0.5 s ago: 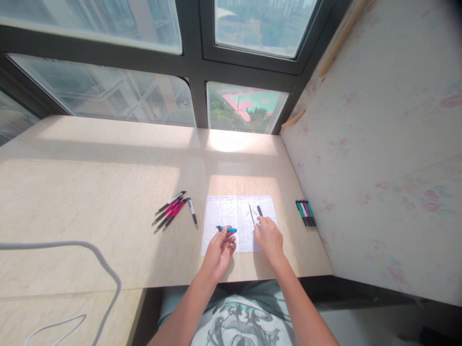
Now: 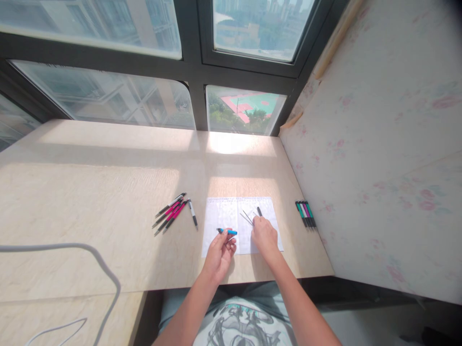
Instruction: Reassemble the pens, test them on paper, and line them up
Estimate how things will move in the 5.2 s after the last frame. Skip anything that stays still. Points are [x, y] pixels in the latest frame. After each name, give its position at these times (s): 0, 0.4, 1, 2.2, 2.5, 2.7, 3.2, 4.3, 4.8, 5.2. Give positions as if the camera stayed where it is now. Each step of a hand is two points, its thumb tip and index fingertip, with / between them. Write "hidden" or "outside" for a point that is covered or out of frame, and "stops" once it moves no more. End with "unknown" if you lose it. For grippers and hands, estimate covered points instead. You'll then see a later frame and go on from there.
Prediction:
thin ink refill: [248, 217] [242, 229] [246, 233] [247, 238] [247, 236] [246, 236] [239, 232] [242, 230] [247, 231] [249, 231]
left hand: [228, 232]/[231, 231] [222, 230]/[224, 229] [222, 229]/[222, 227] [233, 234]/[232, 232] [234, 234]/[234, 232] [233, 234]/[233, 233] [224, 231]/[225, 230] [226, 229]/[226, 228] [229, 230]/[229, 228] [232, 231]/[230, 230]
right hand: [259, 228]/[254, 225] [256, 235]/[251, 235] [260, 237]/[255, 238] [255, 237]/[255, 249] [253, 238]/[254, 245] [251, 238]/[252, 247] [258, 218]/[253, 215] [259, 233]/[257, 233] [258, 235]/[255, 234] [257, 236]/[255, 237]

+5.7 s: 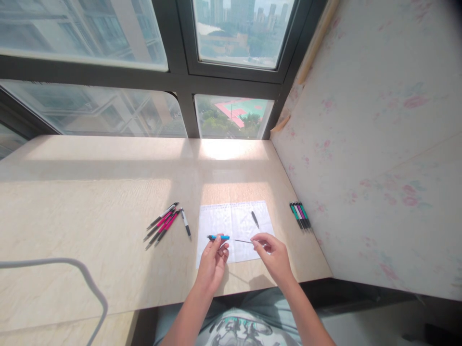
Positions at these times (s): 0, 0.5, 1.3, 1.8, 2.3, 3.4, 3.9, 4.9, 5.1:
thin ink refill: [245, 241] [246, 239] [237, 237] [239, 239] [241, 242] [237, 234] stops
right hand: [255, 242]/[252, 242] [256, 240]/[255, 239] [252, 242]/[248, 239] [253, 244]/[248, 242] [249, 244]/[246, 246] [245, 231]/[245, 238] [242, 238]/[241, 245] [258, 223]/[258, 222] [257, 225]/[256, 225]

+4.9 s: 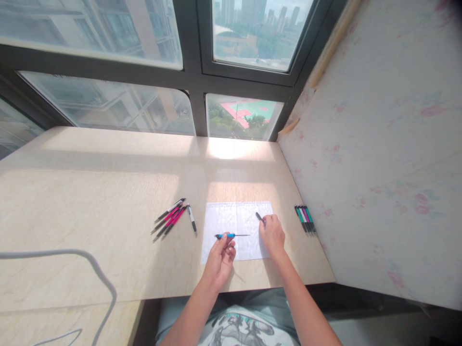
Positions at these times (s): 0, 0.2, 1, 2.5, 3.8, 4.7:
blue pen: [225, 235] [224, 235] [228, 235] [239, 251] stops
black pen grip section: [260, 217] [260, 218] [256, 235] hidden hidden hidden
left hand: [227, 237]/[227, 236] [226, 236]/[226, 235] [229, 236]/[229, 234] [238, 253]/[235, 249] stops
right hand: [263, 223]/[263, 222] [262, 224]/[261, 224] [264, 238]/[261, 234] [269, 246]/[259, 254] [258, 250]/[260, 262] [257, 246]/[263, 261]

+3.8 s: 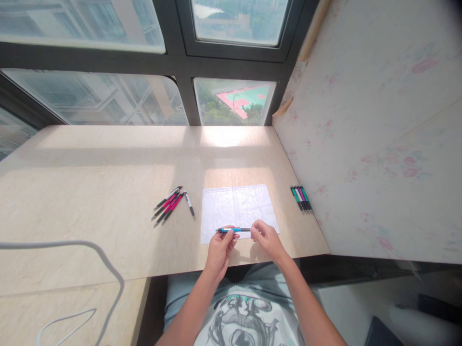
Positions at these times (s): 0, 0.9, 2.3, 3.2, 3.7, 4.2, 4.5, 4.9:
blue pen: [233, 230] [234, 230] [273, 211] [270, 210] [271, 208] [270, 209] [270, 210] [272, 213]
left hand: [234, 231]/[232, 228] [233, 231]/[233, 228] [220, 220]/[224, 220] stops
right hand: [251, 227]/[254, 238] [251, 224]/[257, 238] [290, 202]/[280, 209] [289, 202]/[280, 206] [290, 202]/[280, 205] [289, 203]/[283, 204] stops

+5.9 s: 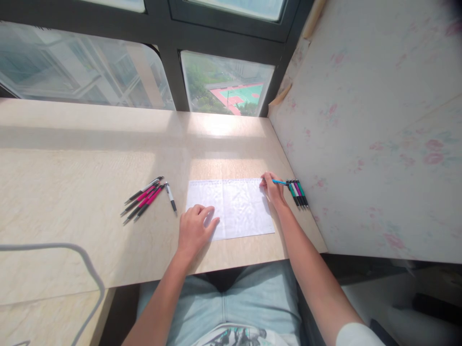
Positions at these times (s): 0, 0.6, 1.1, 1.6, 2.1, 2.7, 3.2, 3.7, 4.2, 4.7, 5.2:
blue pen: [276, 182] [272, 178] [273, 178] [273, 178] [273, 179] [273, 178] [274, 179] [279, 184] [276, 192] [275, 194] [275, 198]
right hand: [265, 173]/[262, 179] [261, 174]/[265, 183] [263, 173]/[266, 184] [263, 174]/[266, 183] [263, 174]/[265, 183] [264, 175]/[266, 183] [265, 173]/[267, 183] [270, 175]/[266, 182] [278, 187]/[273, 184] [277, 190]/[269, 193] [275, 192]/[276, 182]

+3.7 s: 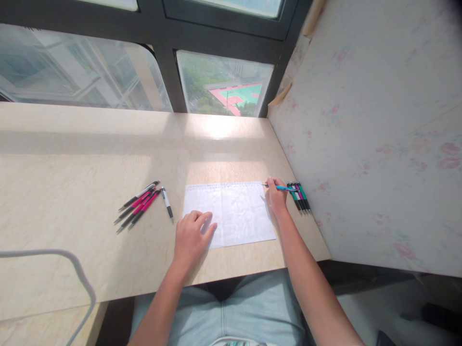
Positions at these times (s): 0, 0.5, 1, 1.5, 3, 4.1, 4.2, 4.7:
blue pen: [280, 188] [277, 197] [276, 199] [276, 203] [274, 204] [289, 194] [290, 197] [290, 197]
right hand: [270, 178]/[267, 185] [279, 191]/[274, 188] [278, 194]/[270, 197] [276, 196]/[277, 186] [278, 208]/[276, 206] [291, 198]/[291, 196] [286, 202]/[285, 198] [262, 216]/[258, 212]

